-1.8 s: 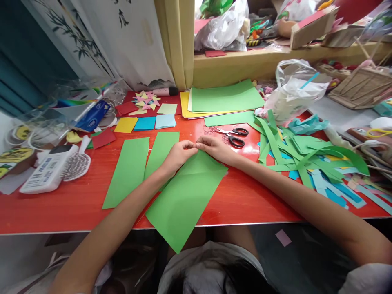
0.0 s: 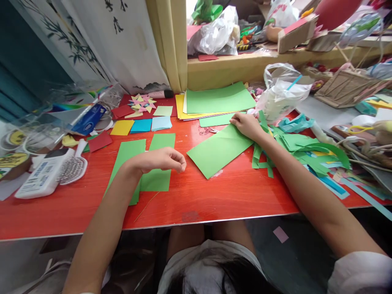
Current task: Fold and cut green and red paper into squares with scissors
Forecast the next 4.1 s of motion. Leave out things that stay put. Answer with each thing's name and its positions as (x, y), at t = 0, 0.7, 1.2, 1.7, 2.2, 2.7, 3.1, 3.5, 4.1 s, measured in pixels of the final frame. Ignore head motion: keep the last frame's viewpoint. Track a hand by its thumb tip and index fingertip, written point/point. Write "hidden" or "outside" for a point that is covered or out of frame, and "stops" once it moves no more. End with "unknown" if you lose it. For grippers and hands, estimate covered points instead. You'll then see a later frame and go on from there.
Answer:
creased green paper sheet: (220, 150) (200, 199) (193, 200) (195, 182) (209, 163) (218, 150) (215, 171) (180, 192) (187, 197)
left hand: (184, 169)/(181, 171) (196, 148)/(194, 149) (194, 151)/(193, 154) (196, 151)/(192, 154) (196, 153)/(194, 156) (190, 151)/(189, 154) (184, 144)/(185, 146) (194, 148)/(191, 150) (195, 151)/(192, 153)
right hand: (231, 120)/(232, 122) (193, 146)/(196, 150) (192, 146)/(196, 150) (201, 133)/(204, 138) (218, 122)/(220, 126) (231, 114)/(232, 119) (215, 129)/(219, 134) (190, 144)/(194, 149) (192, 145)/(196, 149)

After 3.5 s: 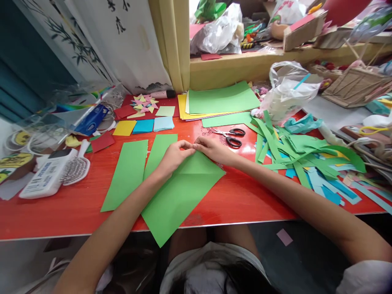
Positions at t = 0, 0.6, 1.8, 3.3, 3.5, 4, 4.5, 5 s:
creased green paper sheet: (182, 194) (190, 199) (220, 151) (190, 202) (194, 202) (199, 187) (213, 165) (225, 153)
left hand: (197, 149)/(194, 151) (197, 152)/(194, 154) (194, 153)/(190, 155) (197, 153)/(194, 156) stops
right hand: (192, 146)/(196, 150) (194, 146)/(198, 151) (235, 116)/(237, 120) (192, 148)/(199, 153) (194, 146)/(199, 151) (203, 136)/(207, 140) (221, 122)/(223, 127) (235, 117)/(236, 121)

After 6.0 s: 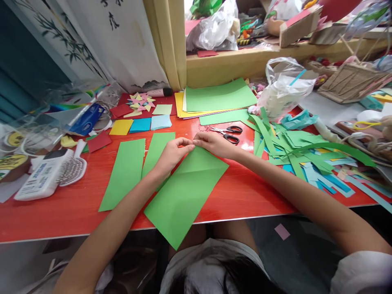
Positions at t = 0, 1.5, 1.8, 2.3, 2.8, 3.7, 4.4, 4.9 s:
creased green paper sheet: (187, 194) (212, 156) (217, 146) (204, 145) (207, 155) (189, 178) (180, 199) (173, 189)
green paper rectangle: (158, 158) (158, 158) (158, 158) (158, 158) (157, 164) (161, 137) (187, 173) (201, 183)
left hand: (196, 145)/(193, 147) (196, 149)/(194, 151) (186, 149)/(185, 152) (165, 138)/(165, 139) (169, 143)/(166, 137) (160, 122)/(158, 103) (181, 142)/(182, 138) (191, 149)/(188, 143)
right hand: (192, 142)/(198, 146) (223, 112)/(225, 117) (234, 108)/(236, 114) (226, 115)/(233, 121) (213, 124)/(216, 125) (202, 131)/(198, 127) (199, 142)/(199, 143) (198, 136)/(195, 138)

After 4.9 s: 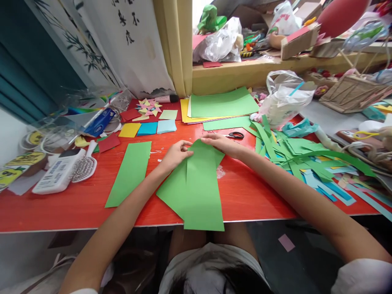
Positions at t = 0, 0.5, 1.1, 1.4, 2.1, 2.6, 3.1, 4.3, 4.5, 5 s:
creased green paper sheet: (176, 189) (185, 179) (188, 142) (199, 133) (189, 146) (186, 153) (189, 154) (196, 148) (193, 146) (192, 137)
green paper rectangle: (203, 185) (212, 167) (201, 140) (212, 127) (202, 140) (198, 149) (197, 146) (198, 146) (195, 145) (194, 136)
left hand: (195, 152)/(192, 147) (188, 144)/(185, 145) (193, 145)/(190, 143) (204, 158)/(200, 160) (189, 138)/(188, 139) (186, 138)/(184, 134) (187, 140)/(186, 137) (185, 138)/(184, 145) (182, 136)/(181, 145) (186, 138)/(185, 142)
right hand: (201, 140)/(199, 142) (208, 132)/(210, 129) (208, 132)/(209, 138) (224, 122)/(221, 129) (214, 130)/(211, 135) (199, 141)/(197, 142) (201, 138)/(197, 135) stops

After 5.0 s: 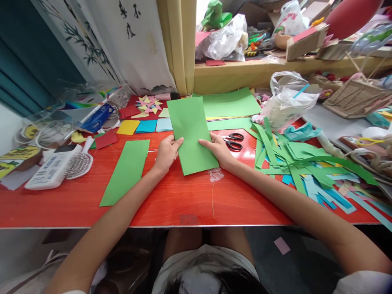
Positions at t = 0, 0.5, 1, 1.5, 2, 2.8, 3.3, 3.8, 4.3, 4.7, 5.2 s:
creased green paper sheet: (190, 137) (194, 130) (191, 128) (191, 128) (191, 128) (194, 127) (193, 127) (189, 125) (182, 121) (176, 117) (172, 111)
green paper rectangle: (192, 136) (193, 130) (192, 128) (191, 128) (193, 127) (195, 127) (194, 127) (189, 125) (183, 121) (176, 117) (172, 111)
black and red scissors: (231, 140) (231, 140) (231, 140) (231, 140) (231, 140) (231, 140) (231, 140) (228, 140) (232, 142) (226, 149) (225, 154)
left hand: (185, 138)/(183, 142) (189, 142)/(187, 144) (187, 141)/(185, 144) (187, 141)/(186, 143) (190, 143)/(188, 142) (189, 144)/(188, 143) (189, 143)/(189, 140) (190, 145)/(187, 145) (187, 141)/(185, 139) (184, 138)/(183, 135) (181, 135)/(180, 132)
right hand: (200, 139)/(198, 135) (202, 138)/(200, 133) (200, 141)/(198, 135) (200, 140)/(198, 135) (201, 140)/(198, 134) (202, 139)/(199, 131) (202, 139)/(199, 132) (223, 141)/(219, 140) (235, 148)/(234, 143) (235, 145)/(226, 139) (230, 159)/(225, 153)

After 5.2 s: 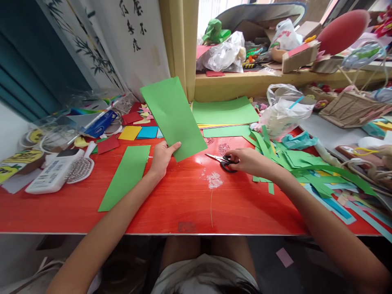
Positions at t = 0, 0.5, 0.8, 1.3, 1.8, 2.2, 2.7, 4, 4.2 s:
creased green paper sheet: (173, 119) (163, 112) (158, 107) (160, 96) (165, 96) (164, 96) (163, 95) (166, 94) (166, 93)
green paper rectangle: (173, 119) (163, 112) (158, 107) (160, 96) (165, 96) (164, 96) (162, 95) (166, 94) (166, 94)
black and red scissors: (224, 161) (221, 151) (216, 163) stops
left hand: (181, 142)/(180, 139) (176, 138)/(174, 132) (173, 135)/(172, 129) (180, 139)/(179, 130) (183, 141)/(183, 133) stops
right hand: (229, 166)/(224, 160) (220, 159)/(217, 150) (213, 166)/(207, 164) (213, 167)/(207, 165) (213, 169)/(207, 164) (213, 169)/(207, 165) (214, 168)/(208, 165) (211, 168)/(216, 171) (210, 170)/(217, 172)

